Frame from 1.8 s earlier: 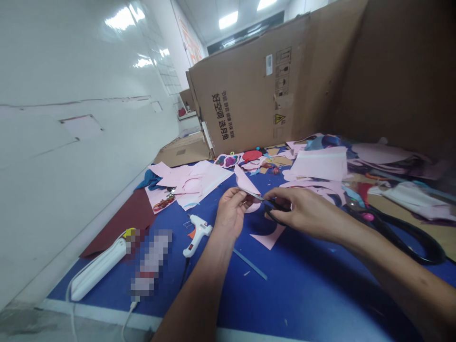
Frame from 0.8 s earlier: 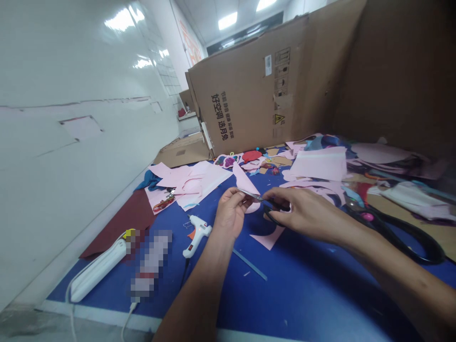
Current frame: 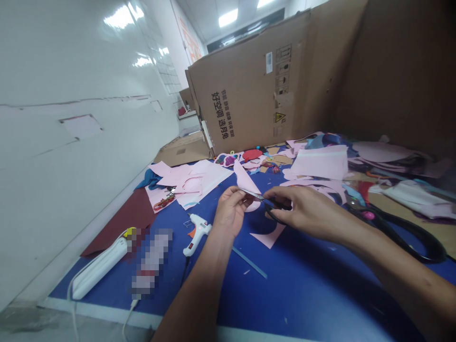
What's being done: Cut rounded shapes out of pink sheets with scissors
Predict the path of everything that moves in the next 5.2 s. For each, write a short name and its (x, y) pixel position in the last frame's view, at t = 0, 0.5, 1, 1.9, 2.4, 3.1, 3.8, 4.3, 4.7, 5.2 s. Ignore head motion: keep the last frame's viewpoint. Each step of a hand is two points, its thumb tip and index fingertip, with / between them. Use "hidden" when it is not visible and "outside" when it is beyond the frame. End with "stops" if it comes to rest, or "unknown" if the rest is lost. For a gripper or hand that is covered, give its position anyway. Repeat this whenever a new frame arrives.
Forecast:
left hand: (246, 192)/(242, 191) (247, 192)/(241, 191) (246, 191)/(242, 191) (249, 191)/(244, 192) (247, 191)/(242, 194) (247, 191)/(242, 191) (248, 191)/(243, 191) (255, 192)/(250, 194) stops

